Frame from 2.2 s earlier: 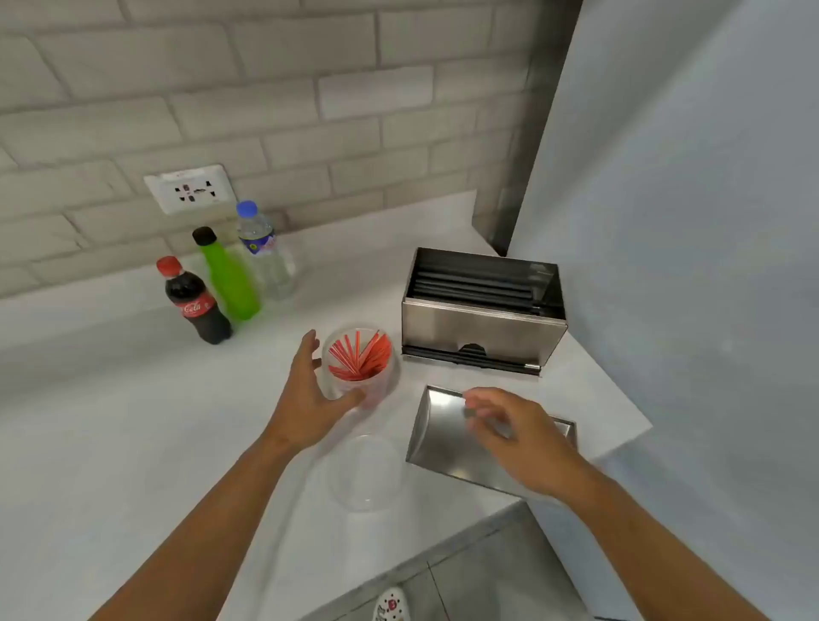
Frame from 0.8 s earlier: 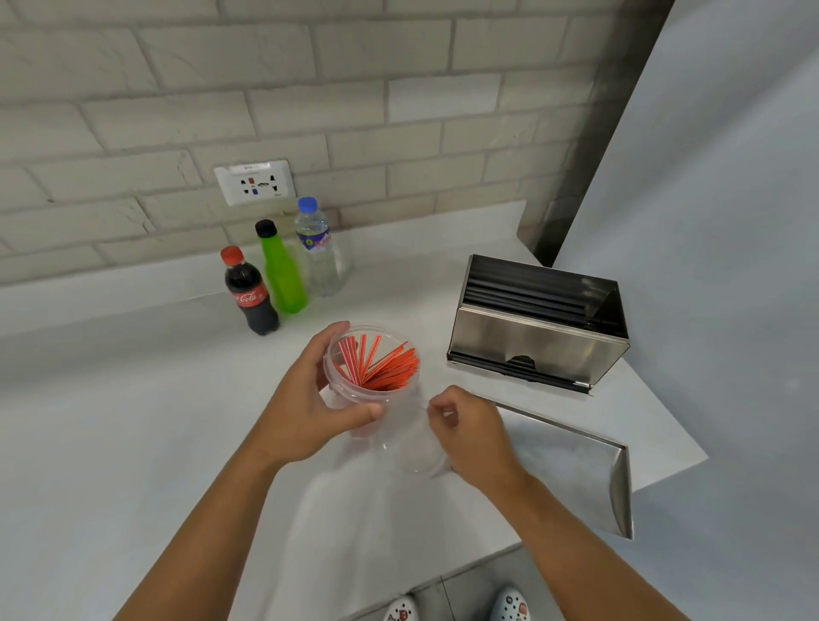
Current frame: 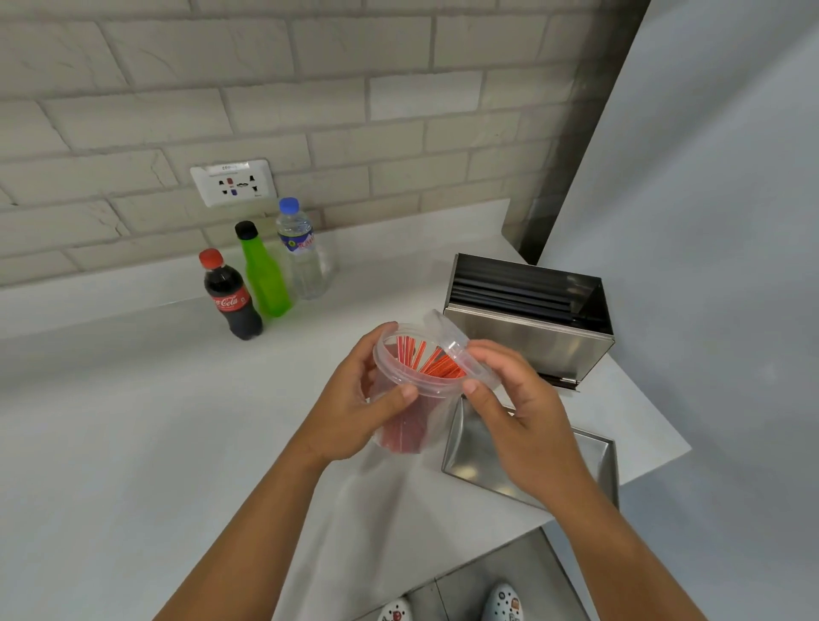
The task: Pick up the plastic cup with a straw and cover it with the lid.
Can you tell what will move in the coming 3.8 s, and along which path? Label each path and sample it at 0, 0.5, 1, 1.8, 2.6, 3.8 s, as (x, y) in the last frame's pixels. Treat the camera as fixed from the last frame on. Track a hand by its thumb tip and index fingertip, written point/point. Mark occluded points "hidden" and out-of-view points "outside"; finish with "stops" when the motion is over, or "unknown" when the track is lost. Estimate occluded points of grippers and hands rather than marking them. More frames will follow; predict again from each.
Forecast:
clear plastic cup with red straws: (415, 394) (429, 402) (437, 432) (432, 427) (437, 410) (428, 401)
clear round plastic lid: (462, 350) (446, 357) (455, 381) (455, 386) (470, 388) (463, 384)
left hand: (421, 382)/(402, 328) (430, 365)/(415, 319) (427, 380)/(419, 332) (403, 365)/(416, 333) (402, 370)/(421, 377) (376, 351)/(424, 383)
right hand: (468, 379)/(459, 351) (451, 388)/(451, 348) (463, 396)/(452, 370) (456, 405)/(450, 368) (450, 392)/(457, 332) (440, 390)/(451, 331)

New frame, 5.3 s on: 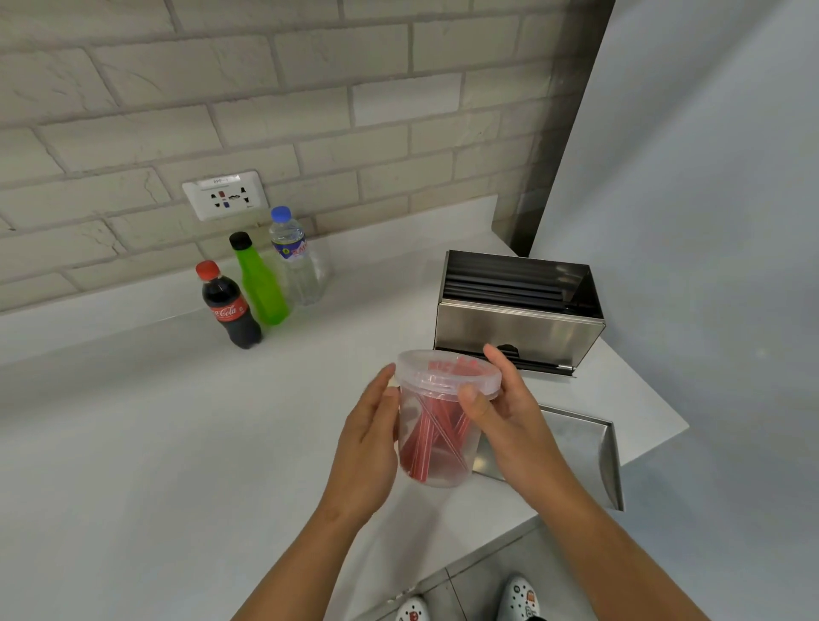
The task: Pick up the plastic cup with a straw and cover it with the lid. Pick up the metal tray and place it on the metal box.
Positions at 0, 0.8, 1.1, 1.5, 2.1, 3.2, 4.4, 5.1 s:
clear plastic cup with red straws: (442, 423) (448, 421) (435, 421) (405, 403) (377, 399) (412, 375) stops
clear round plastic lid: (448, 371) (446, 384) (433, 383) (406, 379) (376, 384) (387, 369) stops
stainless steel tray cover: (544, 452) (544, 452) (544, 452) (544, 452) (544, 452) (535, 445) (563, 315) (561, 274)
left hand: (390, 384)/(412, 363) (439, 386)/(421, 356) (427, 387)/(412, 351) (374, 369)/(380, 344) (344, 380)/(353, 367) (495, 440)/(477, 407) (498, 295)/(471, 275) (473, 263)/(465, 247)
right hand: (455, 393)/(476, 342) (474, 378)/(469, 353) (462, 379)/(453, 353) (437, 368)/(428, 347) (403, 374)/(401, 371) (575, 450)/(578, 426) (651, 334)/(590, 344) (625, 291)/(634, 267)

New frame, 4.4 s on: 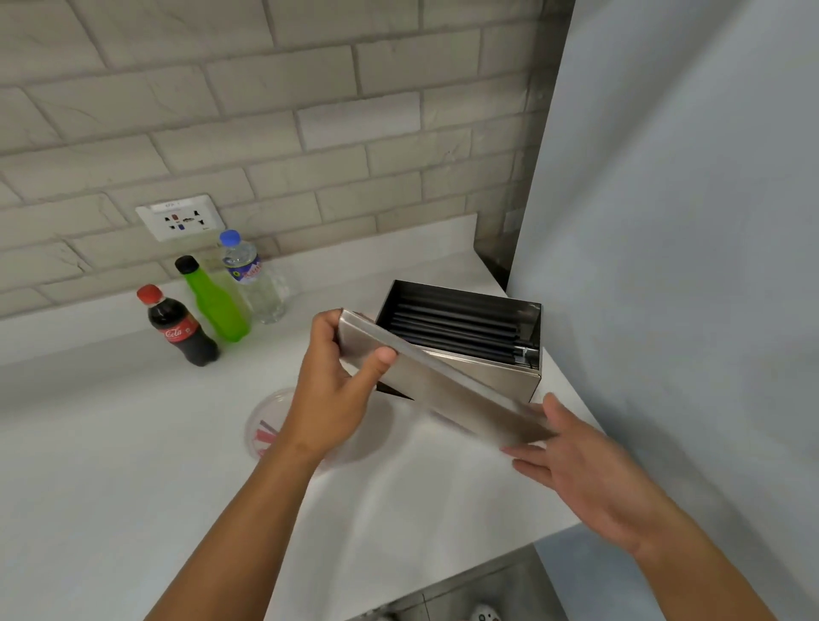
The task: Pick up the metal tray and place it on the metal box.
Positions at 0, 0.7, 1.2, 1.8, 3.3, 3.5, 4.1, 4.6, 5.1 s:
stainless steel tray cover: (445, 380) (471, 326) (459, 309) (464, 313) (458, 317) stops
left hand: (386, 350)/(364, 325) (390, 304)/(383, 286) (387, 298)/(393, 298) (397, 300)/(402, 301) (478, 368)/(484, 331) (477, 368)/(483, 333) (479, 365)/(483, 337) (484, 369)/(488, 337) (490, 362)/(489, 339)
right hand: (543, 410)/(503, 404) (554, 346)/(565, 319) (538, 307)/(524, 303) (536, 320)/(533, 308) (521, 374)/(523, 345) (522, 377)/(526, 347) (521, 378)/(527, 352) (520, 376)/(526, 343) (518, 369)/(523, 342)

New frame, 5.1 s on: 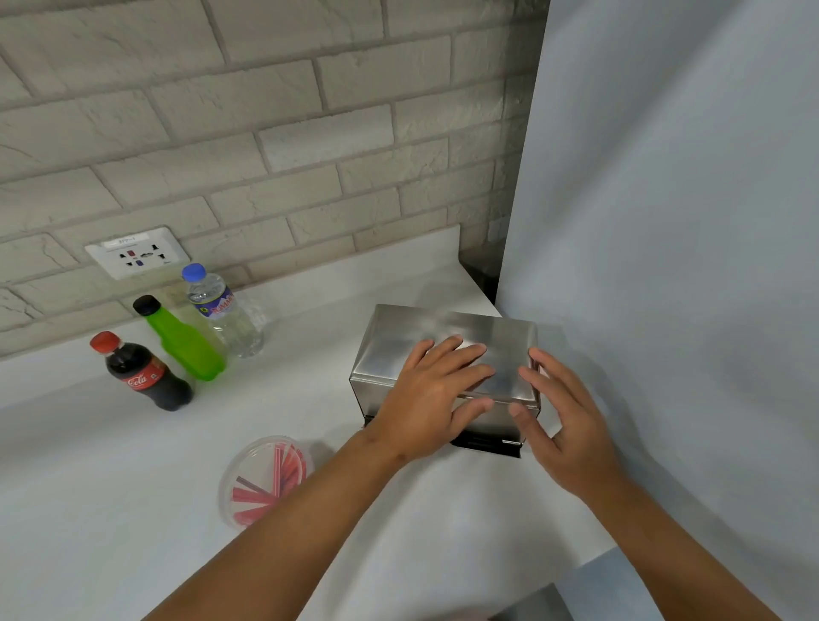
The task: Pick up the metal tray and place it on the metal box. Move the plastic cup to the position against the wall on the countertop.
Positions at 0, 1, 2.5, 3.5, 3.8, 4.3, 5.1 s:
stainless steel tray cover: (445, 351) (458, 349) (445, 358) (439, 369) (424, 320) (411, 262) (408, 250)
metal straw dispenser box: (444, 402) (454, 402) (445, 411) (450, 424) (433, 369) (417, 305) (412, 291)
left hand: (485, 397)/(483, 370) (379, 350)/(375, 317) (363, 391)/(357, 359) (410, 414)/(385, 371) (391, 354)/(376, 322) (382, 293)/(372, 270) (349, 322)/(346, 298)
right hand: (516, 403)/(519, 371) (425, 344)/(428, 325) (486, 382)/(505, 333) (468, 406)/(478, 356) (456, 351)/(461, 306) (441, 291)/(445, 251) (429, 312)/(437, 265)

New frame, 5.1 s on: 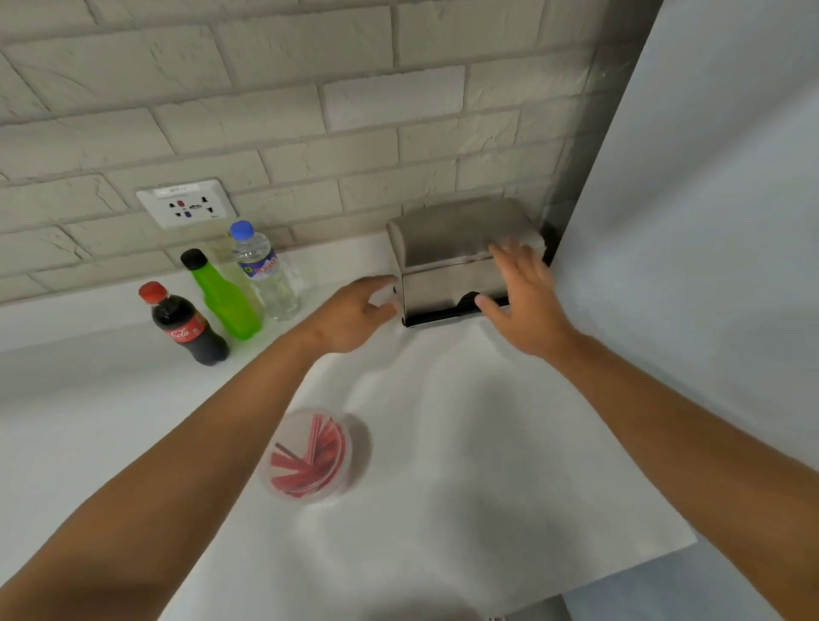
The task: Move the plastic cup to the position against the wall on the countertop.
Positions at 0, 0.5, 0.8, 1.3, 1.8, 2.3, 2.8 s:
clear plastic cup with red straws: (311, 457) (298, 459) (303, 451) (328, 376) (344, 309) (345, 297) (345, 297)
clear round plastic lid: (305, 453) (300, 451) (310, 440) (336, 362) (348, 291) (348, 279) (348, 278)
left hand: (398, 300)/(395, 274) (284, 500)/(290, 408) (294, 491)/(289, 405) (325, 391)/(305, 336) (338, 317)/(318, 274) (339, 303)/(318, 265) (340, 300)/(317, 263)
right hand: (480, 298)/(494, 250) (361, 464)/(362, 409) (332, 483)/(346, 416) (351, 375)/(349, 343) (364, 305)/(361, 281) (366, 292)/(363, 272) (363, 293)/(361, 275)

